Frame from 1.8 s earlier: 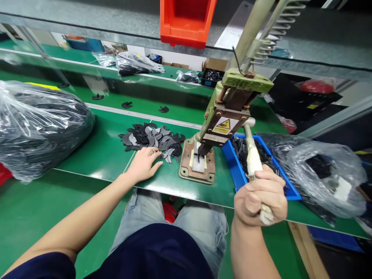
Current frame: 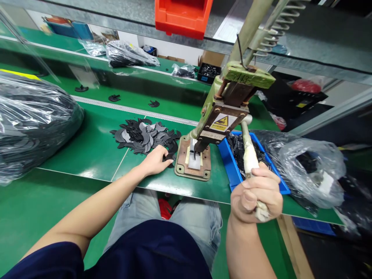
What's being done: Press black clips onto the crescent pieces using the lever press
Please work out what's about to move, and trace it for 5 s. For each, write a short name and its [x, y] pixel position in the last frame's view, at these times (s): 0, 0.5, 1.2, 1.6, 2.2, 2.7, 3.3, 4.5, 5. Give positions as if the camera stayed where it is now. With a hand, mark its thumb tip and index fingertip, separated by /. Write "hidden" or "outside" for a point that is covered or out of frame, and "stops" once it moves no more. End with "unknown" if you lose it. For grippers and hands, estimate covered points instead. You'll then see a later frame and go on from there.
tape-wrapped press lever: [251, 160] [251, 161] [250, 160] [276, 150] [346, 124] stops
dark crescent piece: [194, 154] [194, 154] [194, 154] [194, 153] [193, 174] [186, 172] [186, 179] hidden hidden
dark crescent piece: [169, 157] [186, 145] [188, 149] [188, 154] [183, 169] [179, 172] [191, 169] hidden hidden
small black clip: hidden hidden hidden [195, 152] [196, 174] [191, 173] [194, 178] hidden hidden
left hand: [171, 161]/[166, 157] [190, 149]/[185, 151] [193, 151]/[184, 151] [194, 150]/[183, 152] [191, 171]/[178, 174] [185, 165]/[178, 164] [189, 169]/[180, 170] [171, 166]/[171, 165] [167, 168]/[167, 164]

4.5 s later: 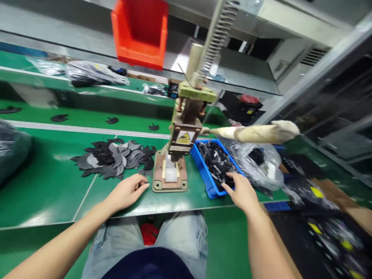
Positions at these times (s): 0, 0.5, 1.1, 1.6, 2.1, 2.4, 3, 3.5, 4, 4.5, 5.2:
tape-wrapped press lever: [256, 134] [256, 134] [256, 134] [256, 134] [256, 134] [256, 134] [256, 134] [256, 134] [256, 134] [256, 134] [215, 164]
small black clip: hidden [223, 172] [206, 176] [169, 193] [169, 196] [168, 201] [167, 203] [162, 205] [162, 207] [162, 174] [167, 164]
left hand: [147, 183]/[147, 182] [143, 186]/[144, 182] [148, 190]/[149, 182] [166, 201]/[170, 189] [167, 198]/[166, 198] [169, 205]/[163, 204] [165, 209]/[159, 203] [160, 208]/[156, 202] [158, 211]/[157, 207] [157, 176]/[160, 175] [164, 166]/[169, 167]
right hand: [224, 183]/[226, 175] [222, 173]/[221, 170] [213, 176]/[211, 174] [175, 191]/[174, 195] [172, 193]/[171, 195] [168, 195]/[168, 198] [171, 192]/[167, 198] [166, 210]/[165, 204] [167, 208]/[165, 205] [207, 177]/[214, 164] [218, 181]/[216, 190]

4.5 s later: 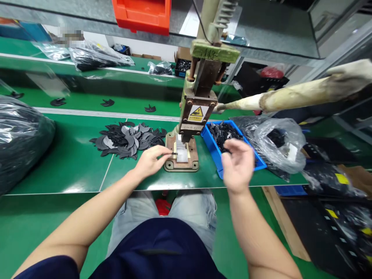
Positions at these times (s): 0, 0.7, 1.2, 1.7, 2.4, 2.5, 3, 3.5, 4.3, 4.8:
tape-wrapped press lever: [288, 97] [233, 140] [227, 143] stops
small black clip: [174, 154] [179, 146] hidden hidden hidden hidden hidden hidden hidden hidden
dark crescent piece: hidden hidden [145, 141] [150, 160] [159, 168] [161, 153] [177, 147] [180, 141] [178, 145] [178, 145]
dark crescent piece: hidden hidden hidden hidden hidden hidden hidden hidden [151, 151] [159, 156]
left hand: [170, 156]/[172, 155] [176, 148]/[181, 148] [148, 144]/[150, 142] [155, 179]/[155, 164] [156, 172]/[157, 170] [161, 158]/[157, 160] [181, 142]/[174, 144] [183, 147]/[179, 144] [157, 159]/[157, 151] [159, 168]/[159, 159]
right hand: [222, 155]/[230, 142] [238, 157]/[233, 167] [226, 168]/[224, 170] stops

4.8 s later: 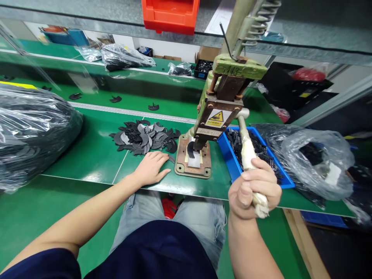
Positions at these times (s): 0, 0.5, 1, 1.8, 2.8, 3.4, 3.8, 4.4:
tape-wrapped press lever: [249, 155] [248, 156] [249, 156] [248, 155] [249, 154] [313, 137] [337, 111] [337, 111]
small black clip: hidden hidden hidden hidden hidden [194, 151] [186, 162] [195, 176]
dark crescent piece: [191, 150] [191, 150] [191, 150] [191, 150] [191, 150] [191, 151] [168, 167] [182, 181]
dark crescent piece: [170, 158] [169, 187] [166, 156] [181, 144] [187, 146] [186, 149] [174, 161] [182, 173]
left hand: [169, 171]/[170, 161] [161, 192]/[169, 191] [169, 158]/[166, 157] [183, 141]/[179, 147] [192, 148]/[184, 148] [193, 148]/[184, 150] [180, 160]/[170, 162] [190, 172]/[180, 175]
right hand: [244, 185]/[245, 185] [244, 185]/[245, 186] [244, 185]/[245, 186] [245, 185]/[245, 186] [247, 185]/[247, 188] [312, 144]/[326, 116] [200, 166]/[206, 157] [185, 176]/[187, 174]

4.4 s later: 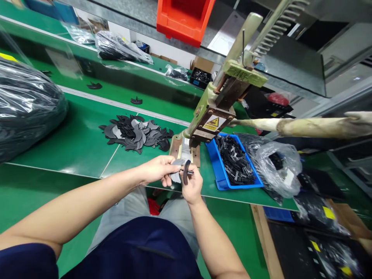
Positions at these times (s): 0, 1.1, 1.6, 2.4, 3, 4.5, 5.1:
small black clip: [189, 172] [180, 165] hidden hidden hidden hidden hidden
dark crescent piece: [186, 172] [174, 163] [171, 100] hidden hidden hidden hidden
dark crescent piece: [177, 169] [170, 157] [169, 102] hidden hidden hidden hidden
small black clip: hidden hidden hidden [240, 171] [250, 171] [189, 182] [188, 175]
left hand: [186, 168]/[175, 170] [174, 160]/[169, 163] [169, 107]/[167, 106] [167, 172]/[166, 169] [166, 173]/[166, 171] [185, 184]/[182, 185] [185, 181]/[184, 176]
right hand: [180, 172]/[181, 171] [185, 177]/[184, 166] [200, 186]/[198, 176] [237, 173]/[238, 168] [246, 171]/[247, 170] [190, 188]/[190, 177] [196, 185]/[194, 176]

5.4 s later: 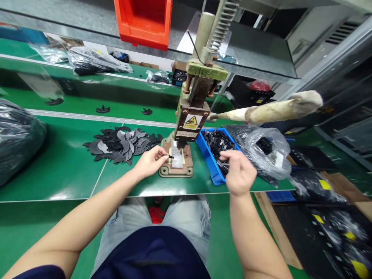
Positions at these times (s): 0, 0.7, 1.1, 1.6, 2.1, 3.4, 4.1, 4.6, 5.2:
tape-wrapped press lever: [264, 113] [230, 144] [220, 150] stops
dark crescent piece: hidden hidden [157, 147] [156, 151] [148, 140] [173, 147] [174, 149] stops
left hand: [169, 157]/[167, 156] [172, 153]/[176, 154] [156, 143]/[160, 142] [157, 158]/[160, 147] [153, 141]/[148, 143] [179, 146]/[171, 149] [179, 150]/[176, 150] [148, 144]/[149, 142] [153, 150]/[153, 148]
right hand: [230, 159]/[222, 153] [235, 155]/[230, 166] [221, 175]/[215, 178] stops

